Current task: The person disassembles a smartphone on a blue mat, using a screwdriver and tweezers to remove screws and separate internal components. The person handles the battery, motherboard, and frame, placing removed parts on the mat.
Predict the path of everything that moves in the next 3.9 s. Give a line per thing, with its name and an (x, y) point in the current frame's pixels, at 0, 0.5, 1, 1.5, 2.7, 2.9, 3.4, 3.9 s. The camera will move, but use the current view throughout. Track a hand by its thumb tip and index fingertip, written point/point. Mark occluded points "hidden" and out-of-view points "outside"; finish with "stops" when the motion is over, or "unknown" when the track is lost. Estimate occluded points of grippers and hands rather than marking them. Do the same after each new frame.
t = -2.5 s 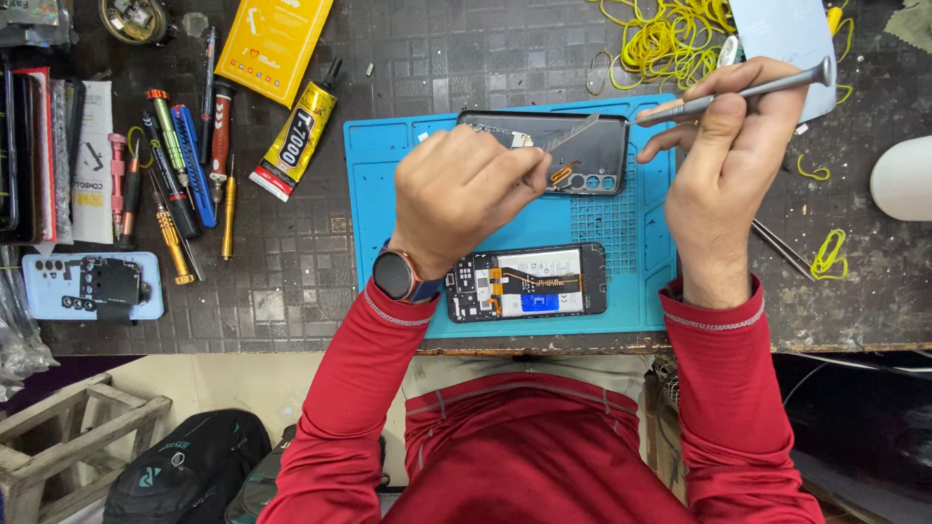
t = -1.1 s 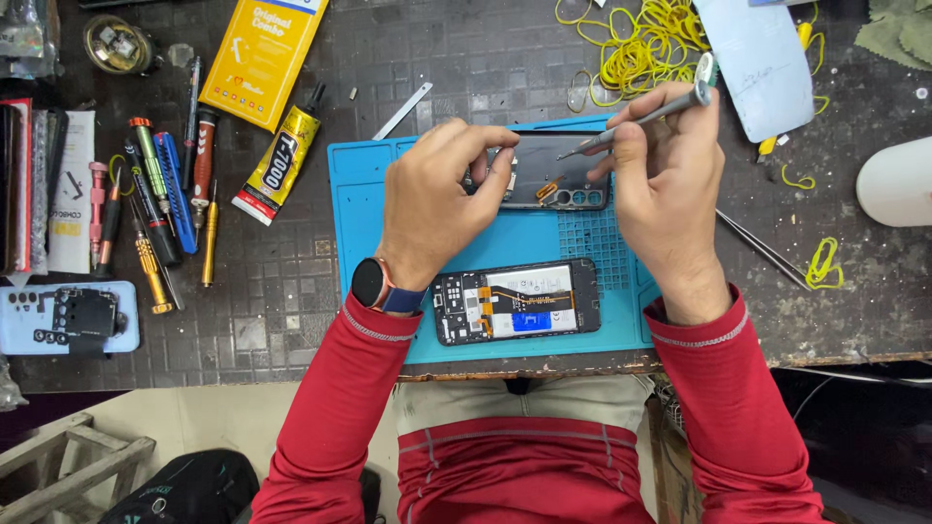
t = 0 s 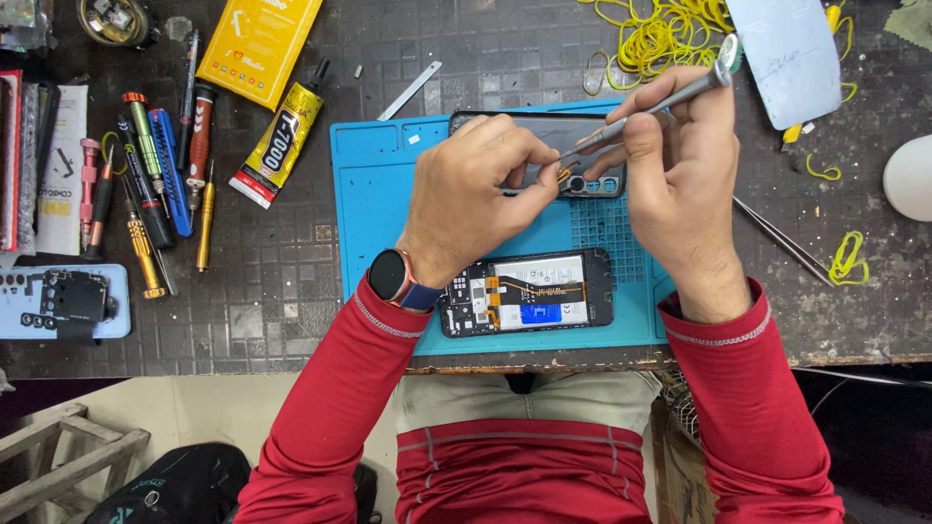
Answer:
silver precision screwdriver: (647, 112) (659, 108) (658, 111) (639, 131) (693, 112) (690, 115) (680, 125) (681, 113)
left hand: (552, 168)/(542, 162) (544, 157)/(536, 153) (562, 171)/(557, 153) (558, 188)/(555, 179) (554, 142)/(571, 172) (555, 143)/(574, 170) (559, 147)/(573, 177) (554, 130)/(578, 176)
right hand: (632, 114)/(650, 104) (661, 99)/(672, 93) (664, 103)/(673, 96) (645, 119)/(648, 105) (633, 133)/(815, 32) (624, 133)/(790, 46) (623, 146)/(782, 58) (634, 133)/(823, 6)

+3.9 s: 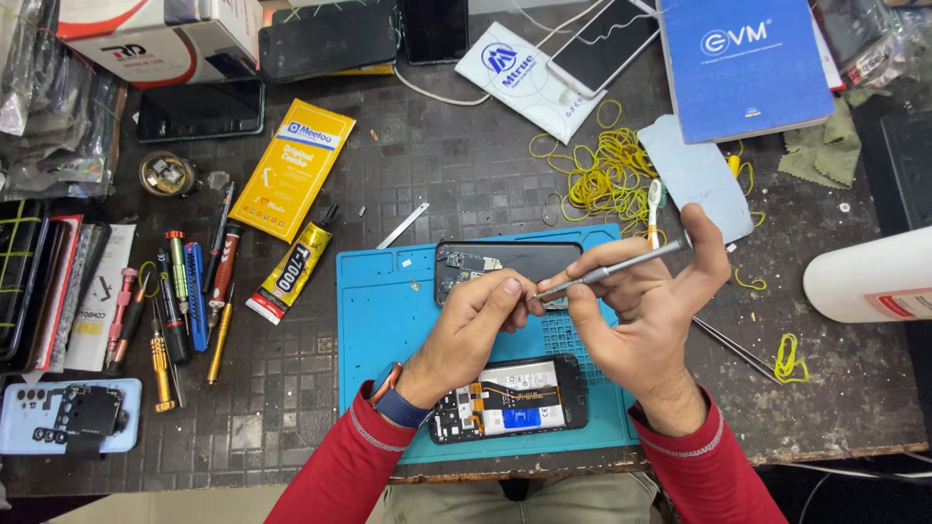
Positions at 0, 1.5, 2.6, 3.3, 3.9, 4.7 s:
silver precision screwdriver: (606, 271) (635, 411) (607, 406) (604, 414) stops
left hand: (514, 280)/(539, 313) (538, 387)/(569, 386) (545, 390)/(561, 392) (544, 396)/(559, 398) (543, 391)/(558, 393) (541, 387)/(555, 391)
right hand: (577, 282)/(681, 209) (600, 406)/(680, 403) (585, 410)/(638, 398) (587, 417)/(633, 401) (591, 417)/(622, 401) (586, 414)/(624, 402)

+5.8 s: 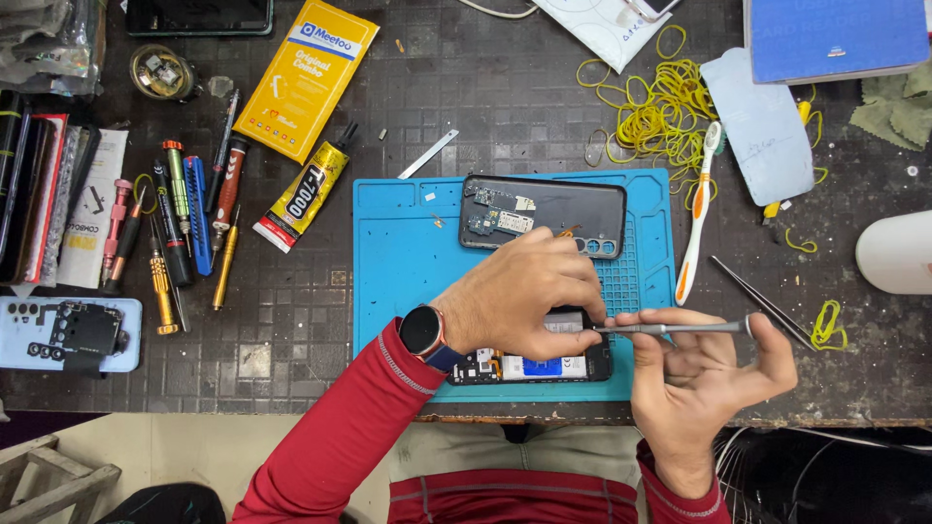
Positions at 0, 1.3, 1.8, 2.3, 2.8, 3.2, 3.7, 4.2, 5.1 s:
silver precision screwdriver: (673, 329) (702, 349) (696, 354) (678, 369) (670, 369) (673, 368) (674, 333) (657, 324) (645, 309)
left hand: (592, 348)/(590, 325) (595, 332)/(590, 316) (588, 334)/(593, 317) (585, 331)/(594, 322) (587, 332)/(596, 323) (584, 335)/(600, 323) (585, 337)/(604, 310) (585, 338)/(597, 307) (522, 227)/(543, 213)
right hand: (640, 326)/(738, 317) (661, 329)/(767, 361) (657, 336)/(766, 370) (639, 348)/(733, 387) (636, 346)/(722, 390) (635, 345)/(723, 386) (642, 322)/(734, 335) (625, 321)/(703, 321) (625, 315)/(689, 289)

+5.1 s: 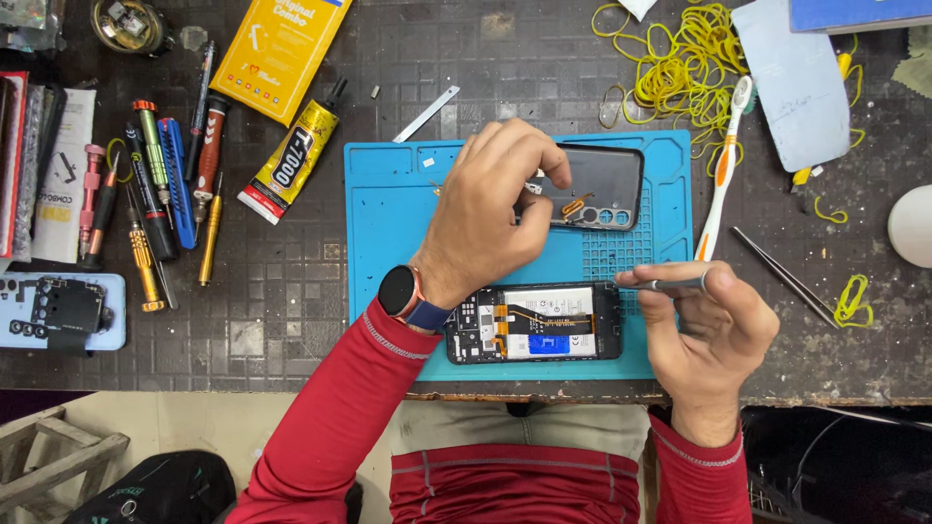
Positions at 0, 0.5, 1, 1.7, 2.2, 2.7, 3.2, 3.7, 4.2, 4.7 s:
silver precision screwdriver: (664, 285) (674, 288) (667, 286) (668, 292) (671, 295) (646, 349) (618, 377) (628, 366) (746, 344) (760, 353)
left hand: (530, 194)/(553, 177) (581, 207)/(585, 183) (575, 188)/(566, 176) (602, 209)/(599, 201) (605, 209)/(598, 206) (582, 275)/(578, 270) (565, 326)/(557, 324) (585, 331)/(572, 332) (613, 278)/(605, 308) (633, 279)/(620, 304)
right hand: (640, 291)/(717, 264) (641, 292)/(729, 277) (646, 294)/(715, 270) (641, 295)/(726, 277) (640, 297)/(727, 284) (615, 351)/(692, 335) (598, 387)/(650, 363) (611, 379)/(664, 344) (676, 320)/(826, 352) (701, 315)/(865, 373)

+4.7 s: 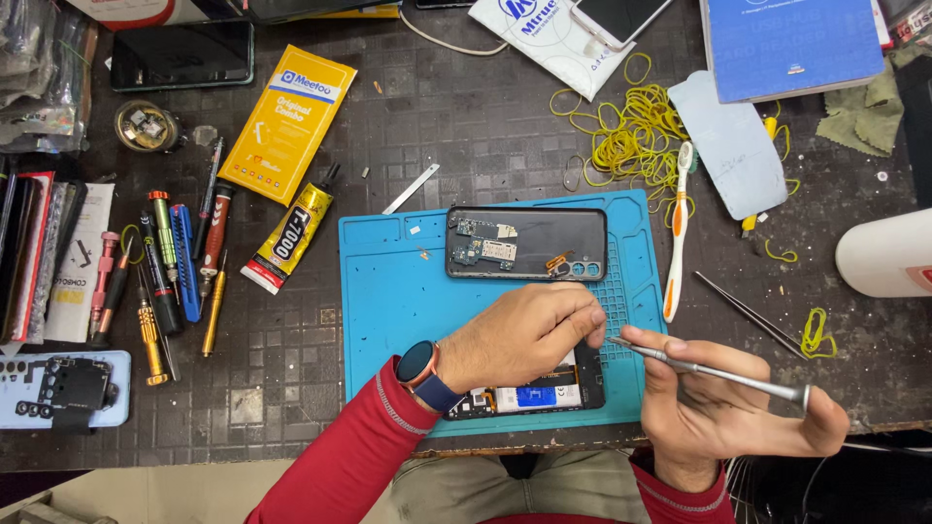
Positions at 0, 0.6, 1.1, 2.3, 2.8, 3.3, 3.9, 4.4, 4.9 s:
silver precision screwdriver: (708, 371) (694, 363) (692, 357) (662, 418) (645, 422) (623, 427) stops
left hand: (596, 315)/(591, 338) (597, 314)/(589, 335) (595, 316)/(591, 333) (589, 373)/(605, 341) stops
right hand: (660, 343)/(785, 379) (650, 334)/(763, 367) (646, 333)/(760, 364) (620, 409)/(723, 417) (602, 415)/(687, 426) (593, 423)/(630, 416) (591, 424)/(651, 424) (601, 428)/(652, 418) (606, 429)/(651, 411)

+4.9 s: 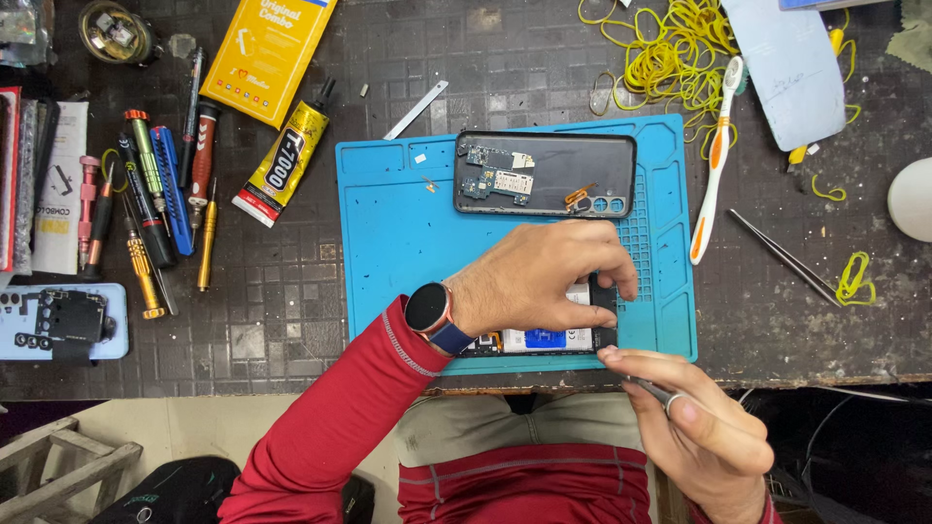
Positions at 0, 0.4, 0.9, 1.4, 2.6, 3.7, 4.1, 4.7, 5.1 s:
silver precision screwdriver: (645, 384) (646, 378) (641, 383) (650, 363) (610, 369) (494, 152) (483, 158) (597, 88) (621, 85)
left hand: (605, 324)/(624, 295) (607, 326)/(625, 294) (606, 328)/(625, 296) (605, 327)/(623, 295) (604, 314)/(613, 284) (409, 73)/(396, 69) (414, 75)/(402, 73) (496, 135)/(481, 118) (521, 160)/(513, 148)
right hand: (625, 383)/(684, 370) (621, 385)/(679, 369) (614, 387)/(675, 380) (623, 363)/(714, 352) (589, 371)/(665, 322) (491, 168)/(527, 111) (480, 173)/(505, 124) (577, 99)/(664, 41) (603, 107)/(703, 33)

